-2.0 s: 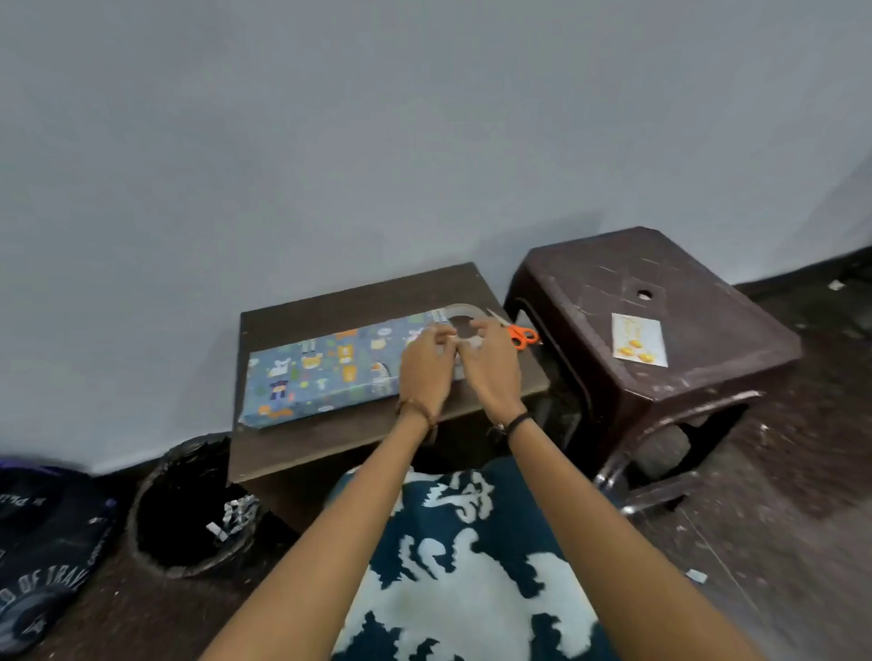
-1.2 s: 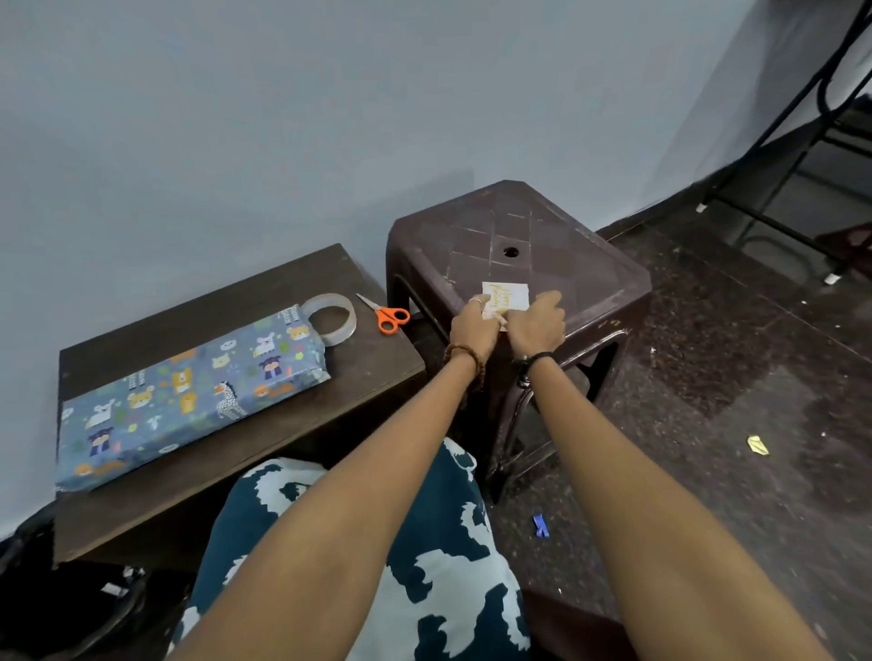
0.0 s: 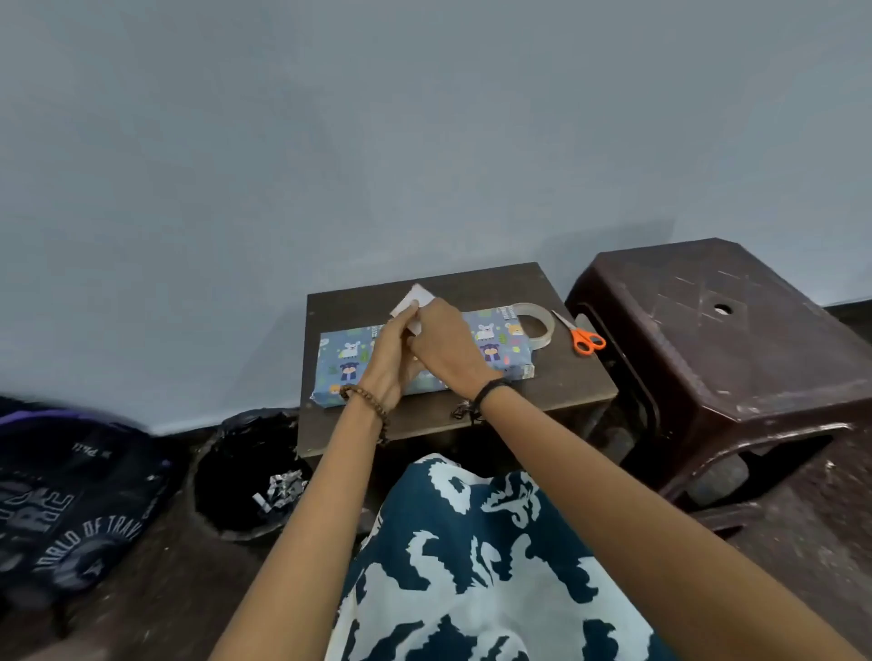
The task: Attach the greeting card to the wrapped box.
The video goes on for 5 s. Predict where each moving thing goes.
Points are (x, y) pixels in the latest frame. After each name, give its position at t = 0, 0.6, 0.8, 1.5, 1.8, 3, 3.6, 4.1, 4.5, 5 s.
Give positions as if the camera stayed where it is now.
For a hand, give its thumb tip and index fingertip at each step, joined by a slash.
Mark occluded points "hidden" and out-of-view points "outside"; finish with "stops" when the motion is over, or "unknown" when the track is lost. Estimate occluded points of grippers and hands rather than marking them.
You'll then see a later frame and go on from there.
white and gold birthday card: (414, 304) (426, 333) (427, 332) (450, 339) (450, 339) (450, 339) (440, 335) (446, 327) (466, 325) (485, 320)
roll of clear tape: (530, 326) (527, 319) (516, 304) (468, 303) (473, 310) (567, 353) stops
left hand: (415, 303)/(436, 310) (408, 333)/(405, 336) (405, 329)/(395, 339) (439, 290)/(453, 302) (461, 304)/(469, 301) (545, 356)/(540, 343) (433, 347)/(398, 332) (429, 330)/(432, 332) (442, 326)/(454, 324) (468, 328)/(474, 320)
right hand: (416, 328)/(412, 329) (534, 328)/(526, 332) (541, 312)/(528, 314) (509, 311)/(494, 311) (505, 315)/(482, 296) (590, 363)/(579, 354) (509, 336)/(495, 335) (459, 330)/(455, 325) (473, 324)/(469, 327) (487, 323)/(486, 320)

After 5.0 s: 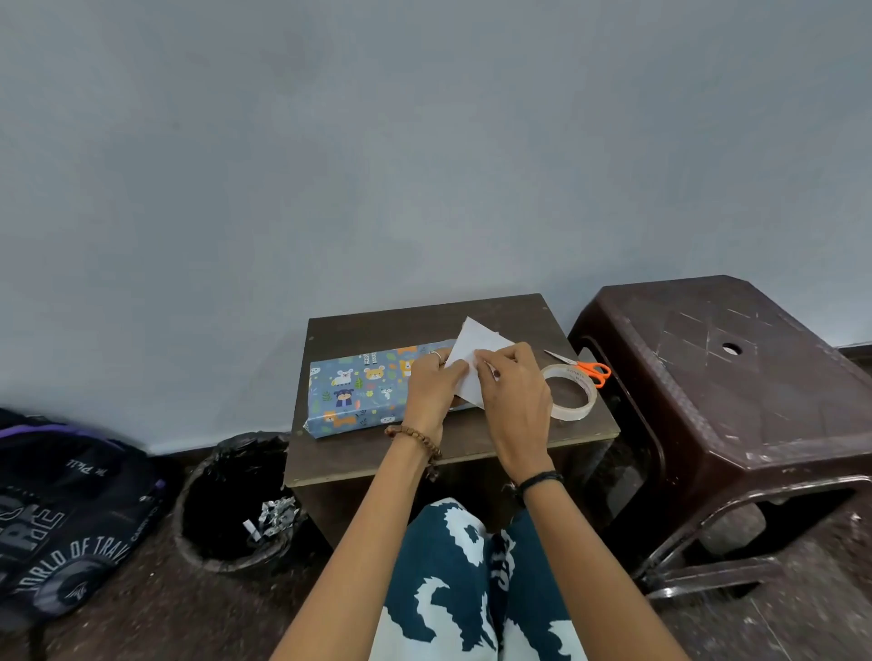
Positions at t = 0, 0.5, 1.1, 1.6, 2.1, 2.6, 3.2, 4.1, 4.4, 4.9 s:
white and gold birthday card: (476, 356) (469, 364) (467, 371) (446, 358) (426, 348) (402, 359) (401, 367) (405, 369) (408, 370) (424, 331)
left hand: (464, 360)/(471, 353) (468, 368)/(469, 361) (463, 373)/(460, 361) (420, 341)/(440, 349) (396, 355)/(387, 347) (372, 372)/(369, 364) (377, 378)/(370, 364) (378, 378)/(390, 375) (376, 381)/(385, 370) (342, 395)/(294, 400)
right hand: (483, 356)/(483, 353) (474, 362)/(480, 349) (478, 357)/(478, 353) (441, 395)/(447, 360) (450, 347)/(440, 362) (423, 359)/(434, 368) (423, 357)/(431, 348) (435, 374)/(433, 353) (488, 386)/(495, 344) (511, 354)/(517, 369)

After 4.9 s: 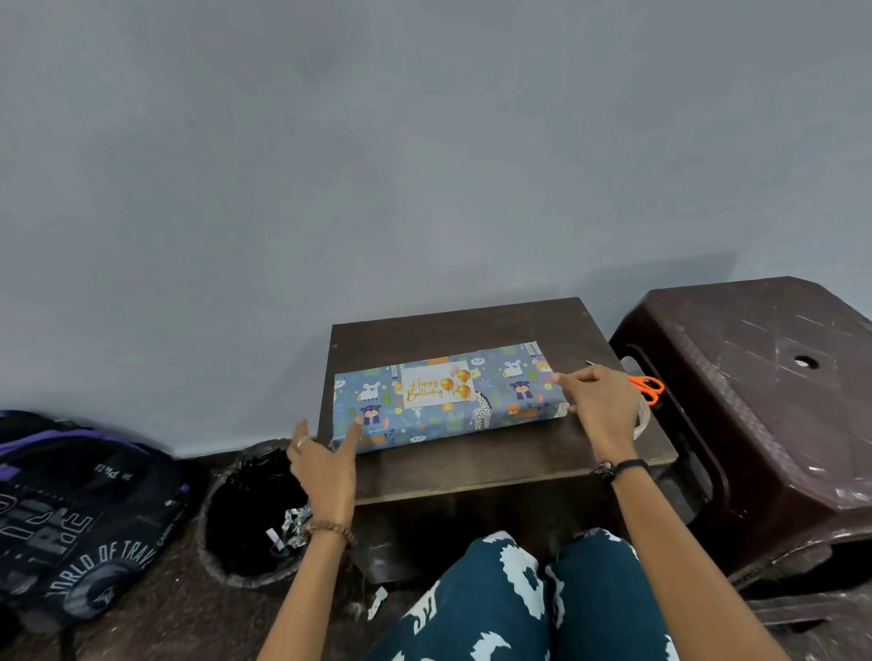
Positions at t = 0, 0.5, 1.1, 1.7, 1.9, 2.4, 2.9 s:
box wrapped in blue patterned paper: (447, 398) (457, 359) (465, 355) stops
roll of clear tape: (638, 413) (638, 413) (638, 413) (638, 413) (638, 413) (638, 413) (618, 403)
left hand: (369, 413)/(318, 415) (403, 379)/(372, 369) (399, 386)/(366, 375) (483, 415)/(474, 394) (492, 419)/(494, 402) (494, 444)/(500, 417) (522, 428)/(522, 409)
right hand: (554, 369)/(561, 386) (546, 357)/(553, 349) (503, 432)/(503, 430) (509, 406)/(513, 411) (509, 405)/(502, 399) (520, 411)/(539, 387) (580, 400)/(576, 392)

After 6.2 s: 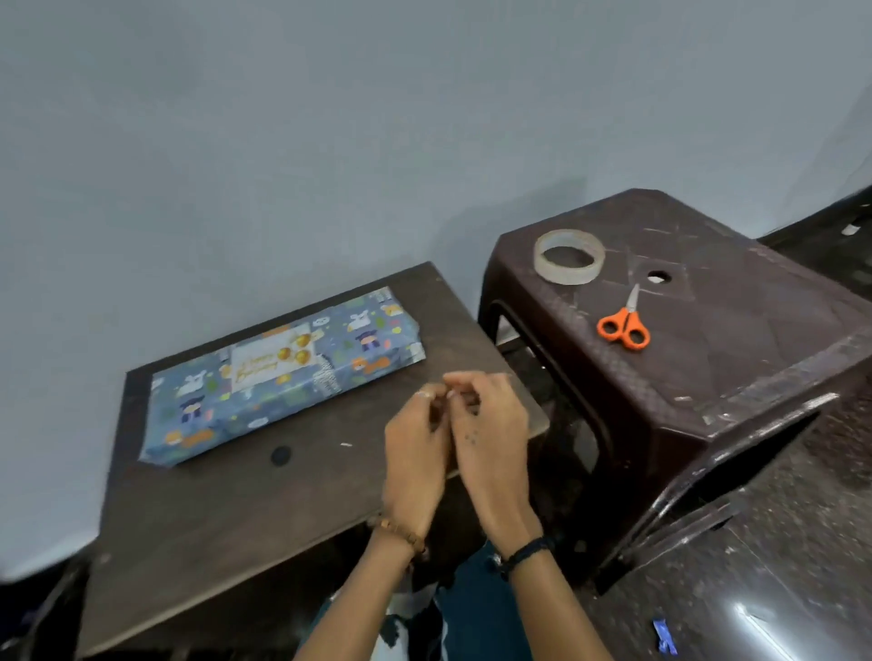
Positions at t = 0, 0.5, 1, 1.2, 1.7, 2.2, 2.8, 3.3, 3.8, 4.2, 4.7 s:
box wrapped in blue patterned paper: (282, 375) (282, 375) (282, 375) (282, 375) (282, 375) (282, 375) (282, 375) (282, 375) (289, 376) (288, 400) (288, 400)
tiny white scrap: (346, 444) (324, 456) (42, 531) outside hidden hidden hidden hidden hidden hidden hidden
left hand: (451, 401)/(467, 390) (319, 471)/(292, 433) (99, 514)/(102, 499) (16, 543)/(13, 539) (14, 647)/(34, 633) (39, 640)/(45, 630) (39, 497)/(56, 489) (129, 450)/(114, 432) (181, 414)/(165, 415) (205, 429)/(144, 386) (270, 421)/(259, 375)

